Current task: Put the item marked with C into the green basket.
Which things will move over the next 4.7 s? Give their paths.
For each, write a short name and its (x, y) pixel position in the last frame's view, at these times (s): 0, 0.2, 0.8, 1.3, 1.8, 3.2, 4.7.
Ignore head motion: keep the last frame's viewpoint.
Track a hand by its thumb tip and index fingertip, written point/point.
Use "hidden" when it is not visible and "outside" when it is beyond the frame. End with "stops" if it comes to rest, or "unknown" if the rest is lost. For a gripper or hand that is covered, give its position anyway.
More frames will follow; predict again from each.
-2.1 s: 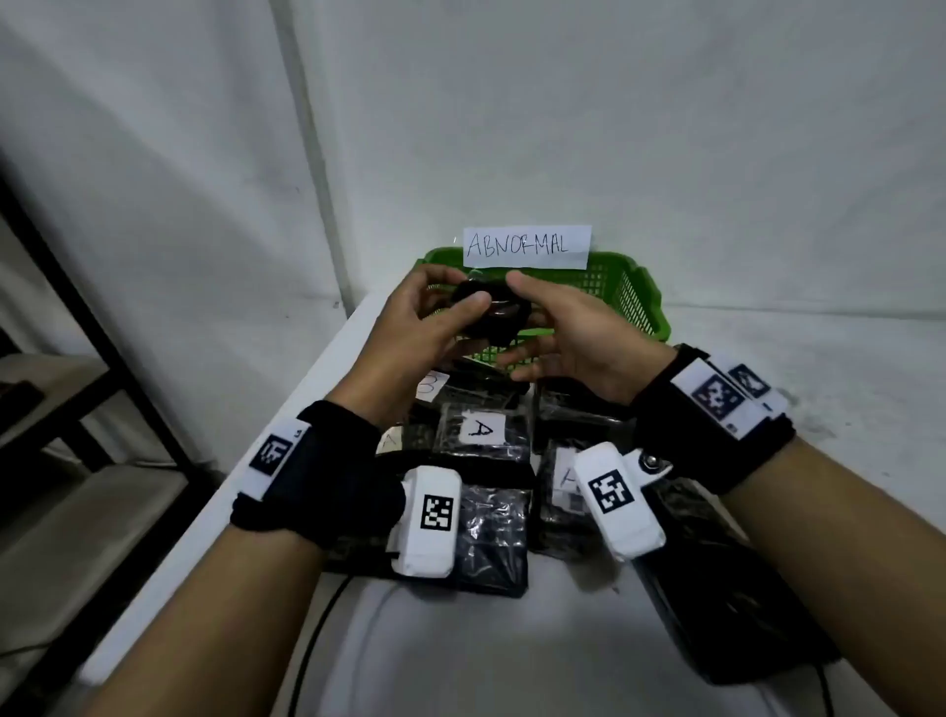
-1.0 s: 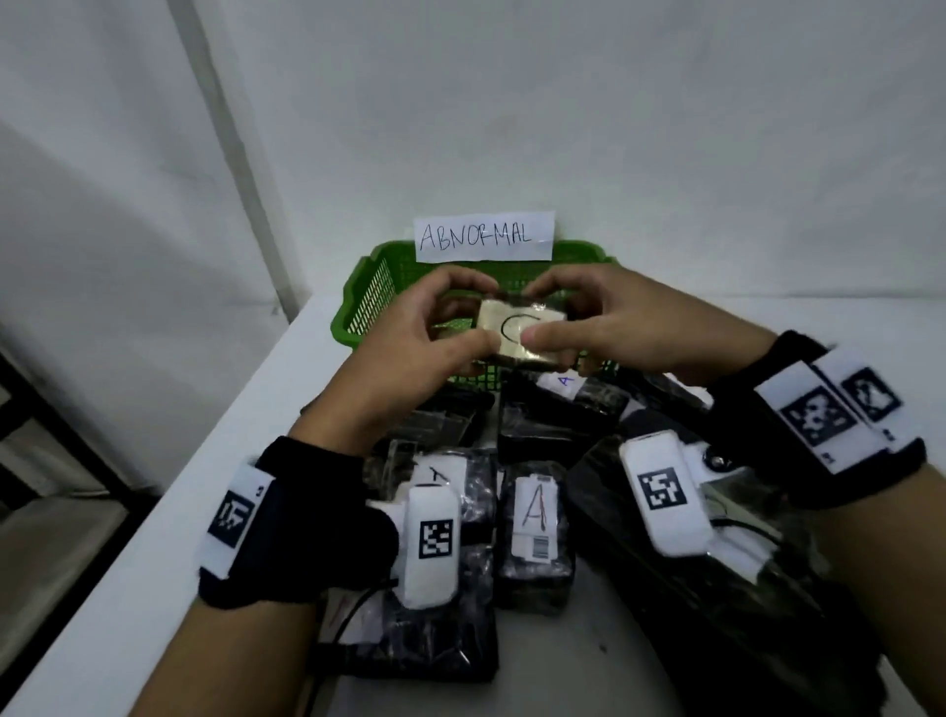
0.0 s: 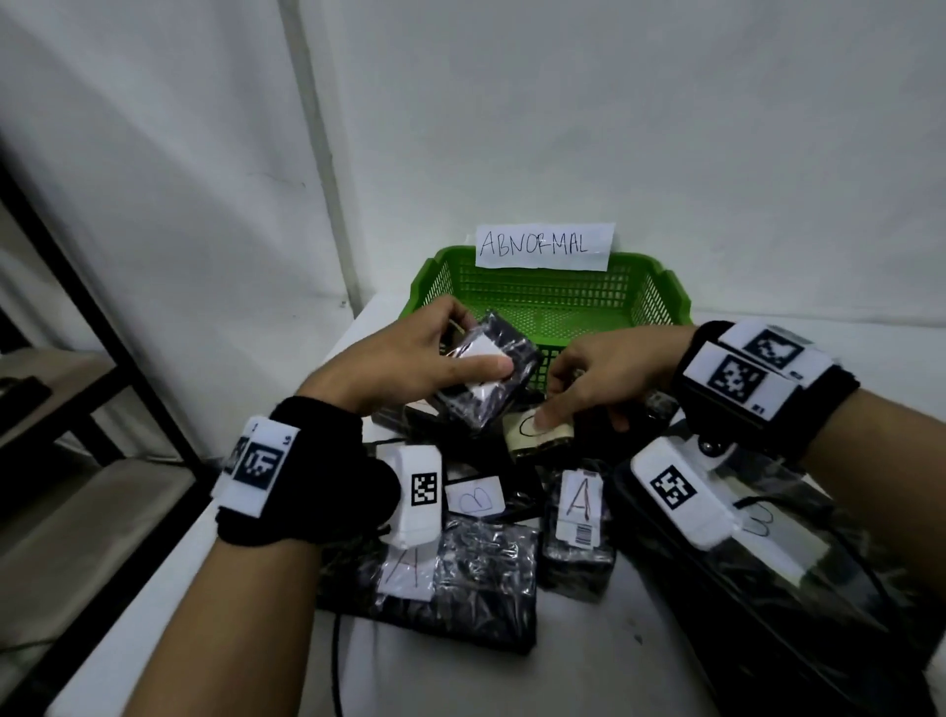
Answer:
black wrapped box with white A label: (486, 368) (493, 352) (630, 252) (635, 261) (680, 277) (696, 252) (683, 271)
left hand: (521, 364)/(484, 341) (531, 329)/(484, 319) (626, 273)/(582, 236) (649, 280)/(595, 226) (660, 287)/(637, 242) (626, 259)/(653, 211) (644, 230)/(647, 233)
right hand: (528, 423)/(559, 417) (538, 397)/(548, 396) (654, 262)/(638, 231) (661, 247)/(647, 241) (684, 271)/(672, 263) (676, 262)/(684, 242) (663, 286)/(668, 251)

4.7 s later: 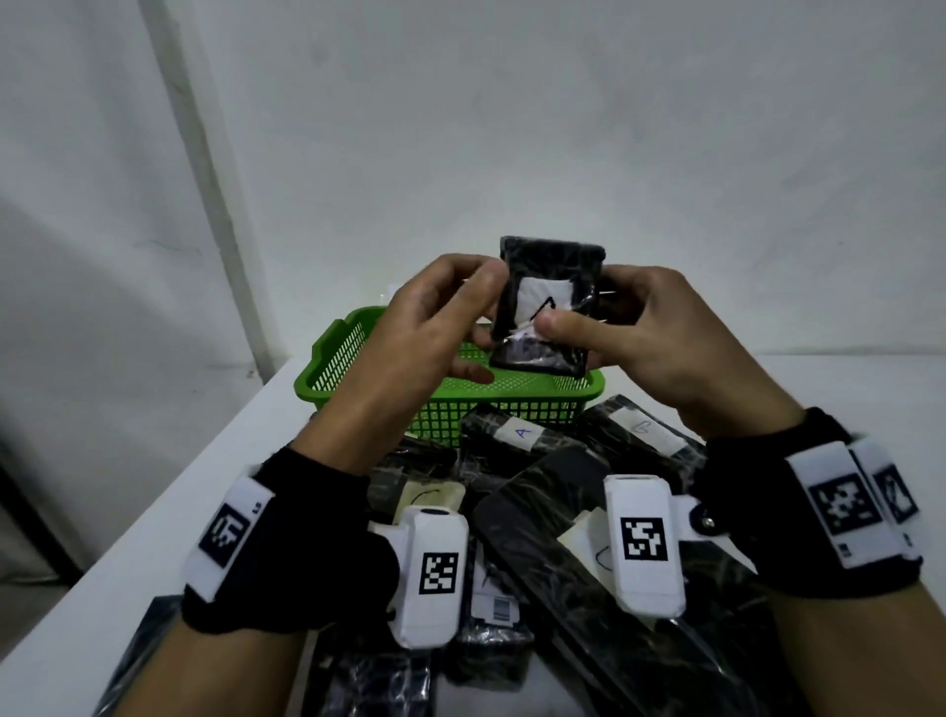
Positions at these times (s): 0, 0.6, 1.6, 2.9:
left hand: (500, 268)/(513, 273) (512, 278)/(516, 270) (511, 338)/(487, 255) (517, 369)/(517, 254)
right hand: (532, 323)/(541, 290) (540, 308)/(549, 274) (567, 260)/(534, 261) (563, 268)/(543, 253)

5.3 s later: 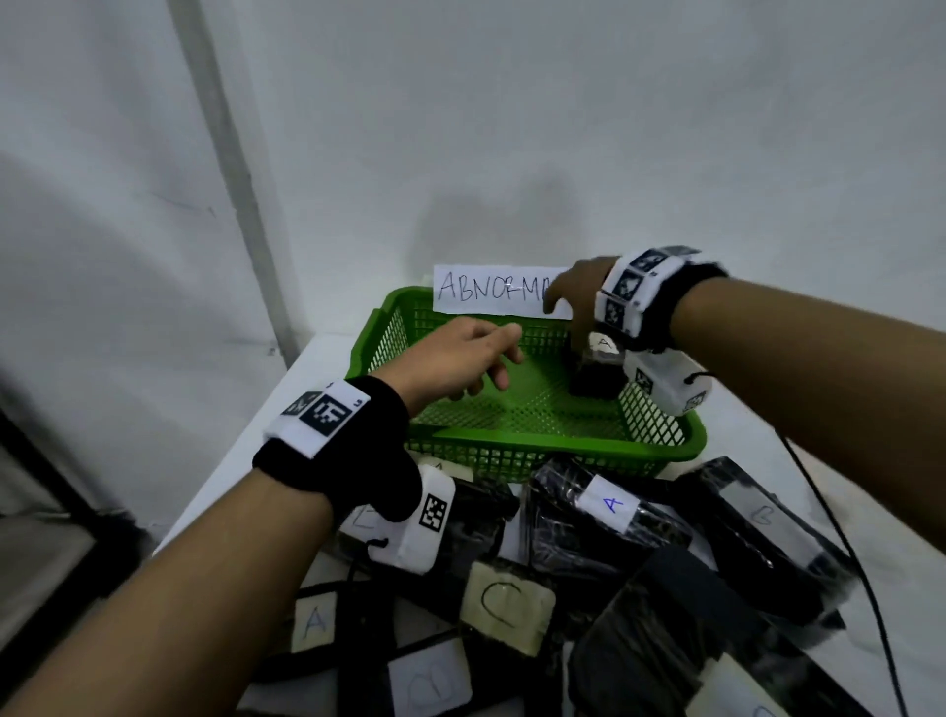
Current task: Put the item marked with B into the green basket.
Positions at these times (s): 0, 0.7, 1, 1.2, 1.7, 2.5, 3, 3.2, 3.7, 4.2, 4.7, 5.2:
black wrapped box with white A label: (597, 365) hidden hidden hidden hidden (676, 470) stops
long black wrapped box with white B label: (429, 544) (429, 544) (394, 533) (371, 539) (314, 399) (678, 365) (728, 402) (725, 400) (772, 409) (760, 358) (712, 384) (734, 383)
left hand: (515, 323)/(520, 361) (363, 492)/(321, 463) (352, 515)/(324, 495) (322, 499)/(299, 490) (221, 409)/(182, 335) (628, 384)/(551, 313) (705, 413)/(600, 321) (687, 401)/(591, 302) (700, 381)/(615, 357) (647, 396)/(571, 286) (637, 365)/(566, 270) (626, 360)/(575, 322)
right hand: (572, 329)/(558, 314) (406, 499)/(419, 484) (399, 498)/(419, 497) (391, 495)/(419, 496) (383, 361)/(424, 356) (736, 379)/(732, 302) (769, 406)/(765, 360) (762, 412)/(780, 347) (838, 411)/(828, 340) (853, 357)/(934, 246) (758, 398)/(819, 315) (776, 383)/(834, 356)

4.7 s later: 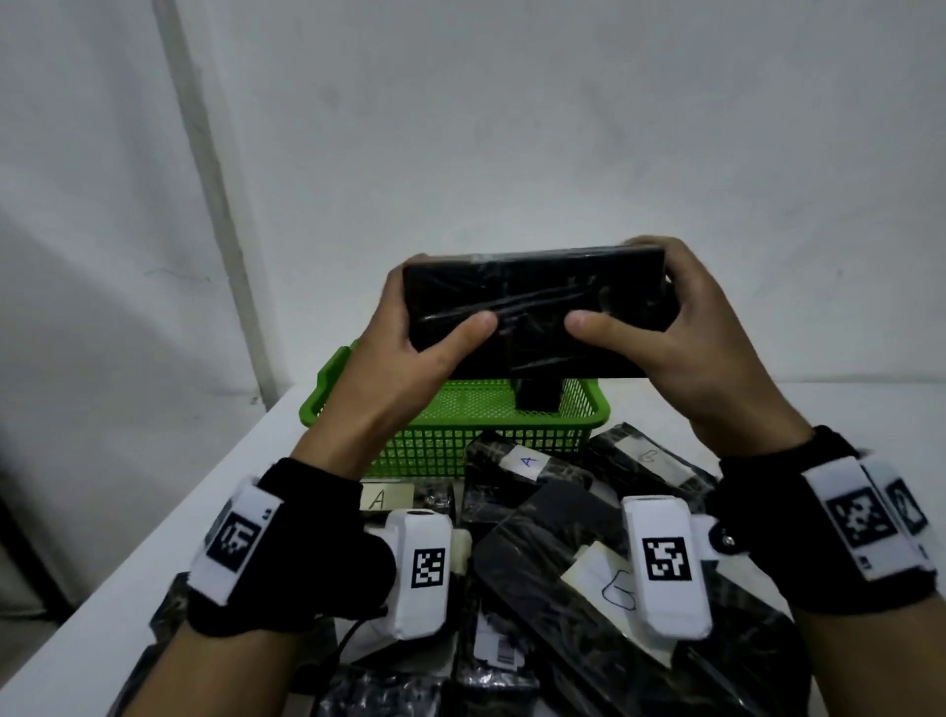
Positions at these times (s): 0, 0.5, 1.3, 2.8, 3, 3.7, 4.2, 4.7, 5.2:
long black wrapped box with white B label: (537, 312) (544, 306) (529, 307) (527, 305) (523, 281) (557, 287) (563, 301) (500, 340) (513, 314)
left hand: (484, 302)/(446, 260) (482, 306)/(451, 289) (458, 325)/(413, 254) (493, 295)/(495, 295) (518, 340)/(506, 294) (532, 371)/(506, 248) (513, 359)/(520, 244) (466, 280)/(464, 288) (448, 243)/(450, 211)
right hand: (570, 319)/(606, 268) (577, 307)/(608, 285) (570, 295)/(614, 222) (535, 407)/(522, 253) (566, 281)/(576, 203) (599, 261)/(545, 230) (562, 305)/(551, 252) (512, 367)/(504, 279) (523, 422)/(524, 287)

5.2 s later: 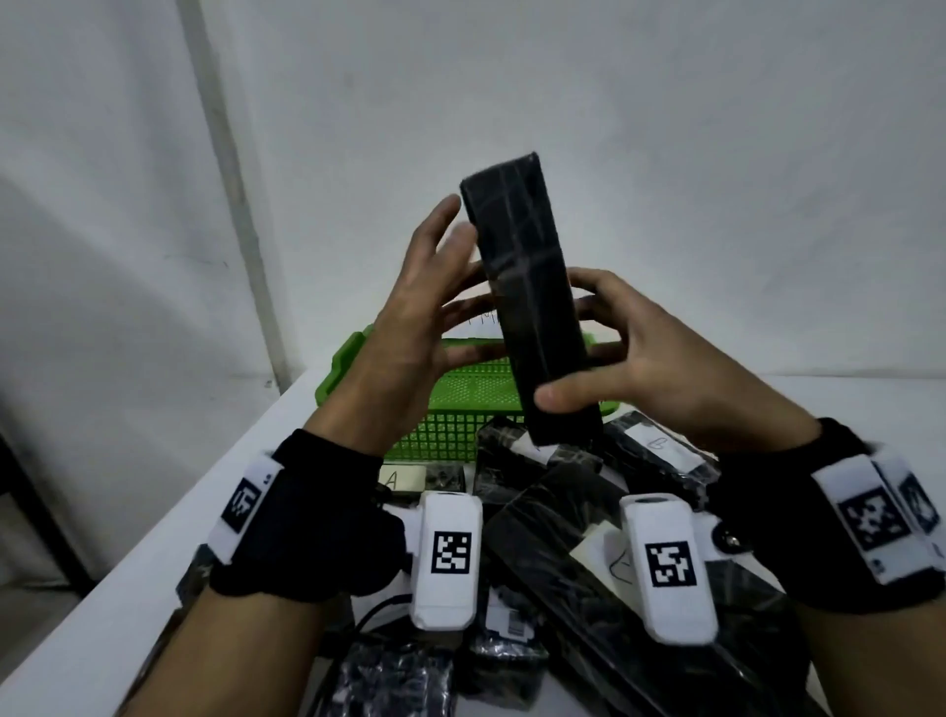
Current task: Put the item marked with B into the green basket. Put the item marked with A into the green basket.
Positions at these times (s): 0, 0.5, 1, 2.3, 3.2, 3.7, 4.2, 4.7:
long black wrapped box with white B label: (531, 299) (562, 309) (605, 278) (680, 372) (659, 376) (641, 379) stops
slim black package with blue A on cream label: (224, 563) (224, 563) (224, 563) (224, 563) (224, 563) (197, 561) (250, 229) (524, 256)
left hand: (468, 228)/(469, 197) (549, 298)/(521, 259) (547, 247)/(517, 218) (687, 279)/(679, 290) (428, 475)/(419, 467) (231, 595)/(244, 539) (342, 307)/(332, 276) (511, 303)/(502, 282)
right hand: (539, 404)/(540, 273) (581, 388)/(570, 259) (628, 349)/(631, 247) (678, 352)/(671, 322) (495, 460)/(492, 439) (274, 488)/(291, 456) (377, 271)/(384, 285) (547, 305)/(553, 299)

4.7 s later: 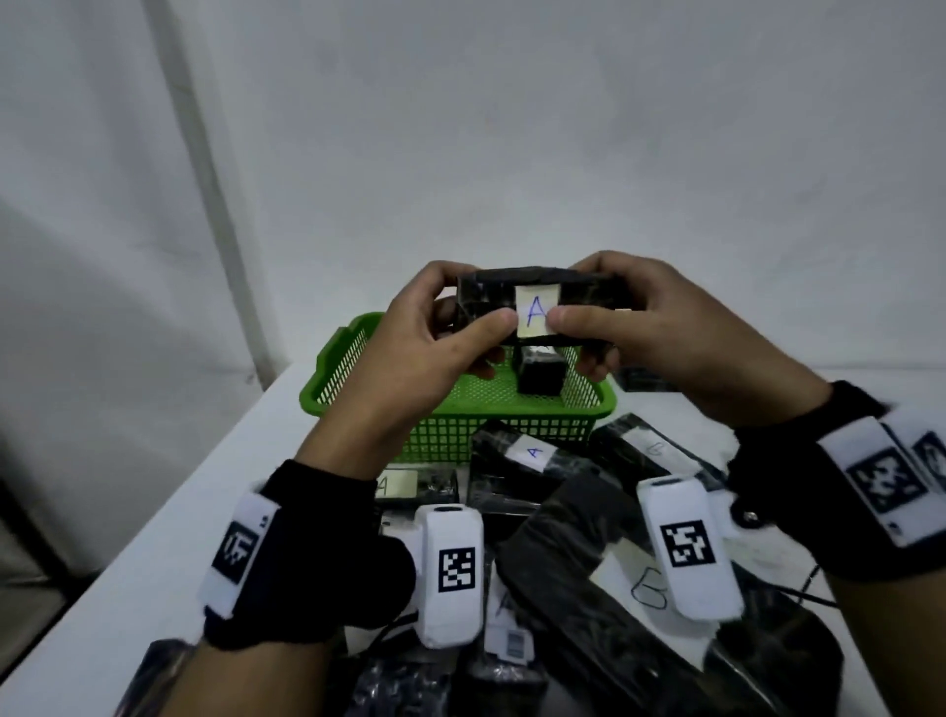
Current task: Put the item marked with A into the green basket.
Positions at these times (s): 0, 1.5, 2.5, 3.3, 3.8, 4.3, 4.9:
slim black package with blue A on cream label: (542, 308) (599, 373) (586, 375) (581, 383) (576, 370) (589, 368) (605, 386)
left hand: (509, 311)/(499, 288) (541, 341)/(533, 315) (540, 338)/(528, 304) (544, 334)/(535, 320) (519, 318)/(525, 295) (525, 328)/(523, 291) (540, 320)/(551, 316)
right hand: (547, 314)/(553, 306) (572, 335)/(572, 317) (567, 344)/(565, 312) (568, 335)/(559, 318) (560, 354)/(561, 288) (570, 323)/(578, 309) (560, 395)/(564, 259)

